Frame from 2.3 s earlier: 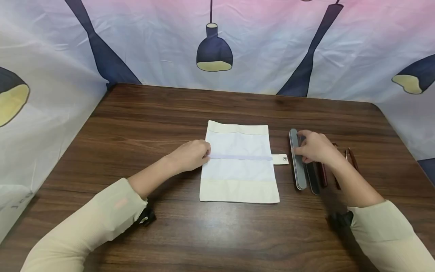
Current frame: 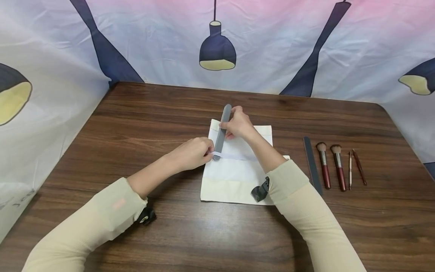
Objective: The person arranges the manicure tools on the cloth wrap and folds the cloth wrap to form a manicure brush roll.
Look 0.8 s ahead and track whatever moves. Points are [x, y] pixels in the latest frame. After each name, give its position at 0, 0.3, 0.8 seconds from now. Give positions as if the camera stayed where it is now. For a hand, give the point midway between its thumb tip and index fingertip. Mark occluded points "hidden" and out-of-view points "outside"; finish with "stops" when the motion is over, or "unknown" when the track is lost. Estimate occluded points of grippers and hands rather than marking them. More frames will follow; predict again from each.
gray nail file: [222, 132] [220, 139] [217, 149]
right hand: [220, 117] [217, 121] [214, 129]

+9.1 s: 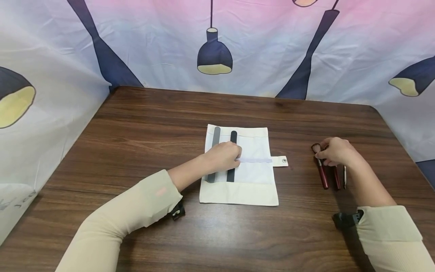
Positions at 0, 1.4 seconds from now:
red-handled brush: [321, 166] [287, 129]
right hand: [314, 151] [293, 115]

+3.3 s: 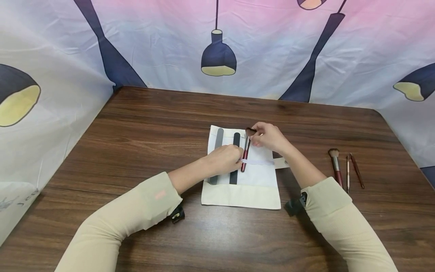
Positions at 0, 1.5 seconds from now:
red-handled brush: [246, 150] [245, 162]
right hand: [246, 134] [321, 141]

